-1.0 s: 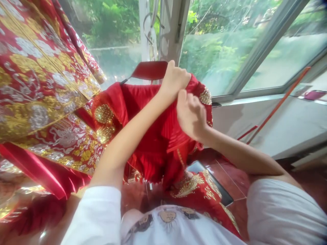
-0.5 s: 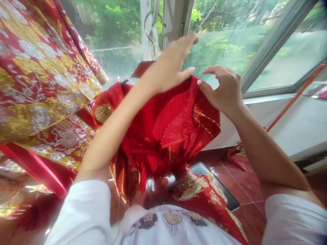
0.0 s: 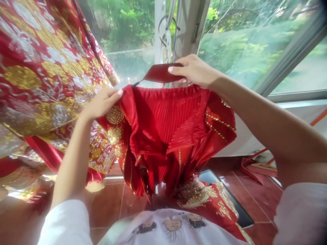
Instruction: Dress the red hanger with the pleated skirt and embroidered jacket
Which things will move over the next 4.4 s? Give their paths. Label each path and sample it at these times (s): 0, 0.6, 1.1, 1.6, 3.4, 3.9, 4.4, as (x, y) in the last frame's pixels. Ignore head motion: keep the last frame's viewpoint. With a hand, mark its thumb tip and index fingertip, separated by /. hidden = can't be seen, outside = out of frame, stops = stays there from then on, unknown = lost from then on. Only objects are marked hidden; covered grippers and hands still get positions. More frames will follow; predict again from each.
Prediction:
red pleated skirt: (163, 133) (168, 127) (170, 130) (167, 131) (167, 136) (168, 133) (165, 127)
left hand: (126, 92)/(113, 103) (128, 68)/(114, 85) (159, 76)/(155, 74) (202, 76)/(191, 86) (140, 78)/(129, 93) (137, 97)/(134, 89) (151, 151)/(142, 149)

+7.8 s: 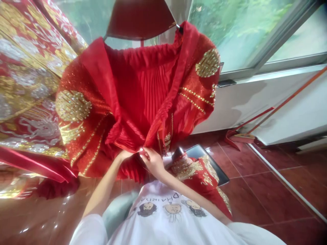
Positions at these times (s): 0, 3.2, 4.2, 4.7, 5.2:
red pleated skirt: (143, 109) (152, 109) (149, 120) (150, 120) (145, 118)
right hand: (143, 154)/(142, 150) (151, 134)/(147, 139) (203, 21)/(194, 35) (194, 48)/(188, 44) (194, 68)/(191, 37)

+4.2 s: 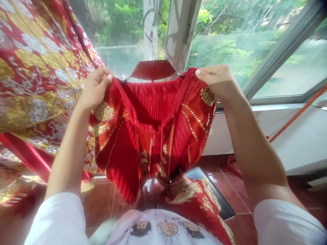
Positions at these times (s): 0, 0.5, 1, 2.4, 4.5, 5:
red pleated skirt: (153, 133) (155, 133) (151, 131) (153, 129) stops
left hand: (111, 73)/(111, 80) (114, 72)/(118, 80) (108, 80)/(106, 92) (156, 157)/(160, 161) unknown
right hand: (195, 72)/(190, 78) (190, 86)/(186, 83) (190, 98)/(188, 79) (150, 145)/(149, 150) (151, 151)/(151, 155) (157, 143)/(156, 145)

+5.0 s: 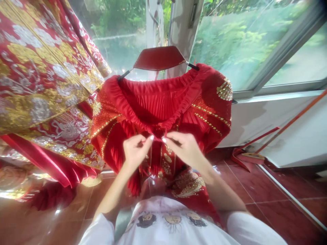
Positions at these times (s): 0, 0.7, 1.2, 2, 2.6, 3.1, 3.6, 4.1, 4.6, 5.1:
left hand: (150, 137)/(145, 148) (153, 121)/(145, 123) (155, 118)/(155, 116) (157, 124)/(153, 120) (131, 113)/(123, 118) (137, 105)/(138, 106) (159, 115)/(160, 116) (156, 119)/(157, 120) (150, 115)/(147, 119) (149, 112)/(142, 115)
right hand: (165, 140)/(163, 141) (168, 116)/(168, 115) (167, 111)/(165, 111) (162, 116)/(159, 115) (182, 103)/(180, 104) (162, 117)/(169, 105) (163, 112)/(154, 97) (165, 113)/(164, 94) (170, 108)/(180, 86) (172, 109)/(169, 99)

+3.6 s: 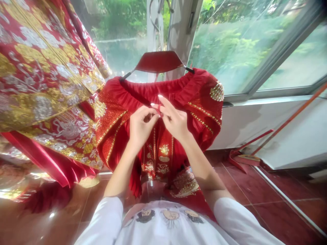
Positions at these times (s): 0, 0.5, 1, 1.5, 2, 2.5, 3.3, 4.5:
left hand: (158, 114)/(159, 116) (155, 118)/(156, 119) (149, 114)/(147, 118) (148, 112)/(142, 115) (148, 113)/(140, 115) (151, 109)/(145, 112) (145, 112)/(138, 112) (115, 78)/(109, 93)
right hand: (162, 111)/(154, 98) (163, 113)/(162, 95) (169, 108)/(177, 87) (170, 109)/(168, 99) (176, 105)/(177, 95) (162, 118)/(167, 116) (183, 97)/(186, 102) (197, 76)/(201, 83)

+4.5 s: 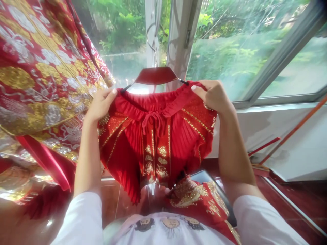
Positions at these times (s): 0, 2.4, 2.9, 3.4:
red pleated skirt: (156, 136) (158, 120) stops
red and gold embroidered jacket: (197, 199) hidden hidden (127, 170)

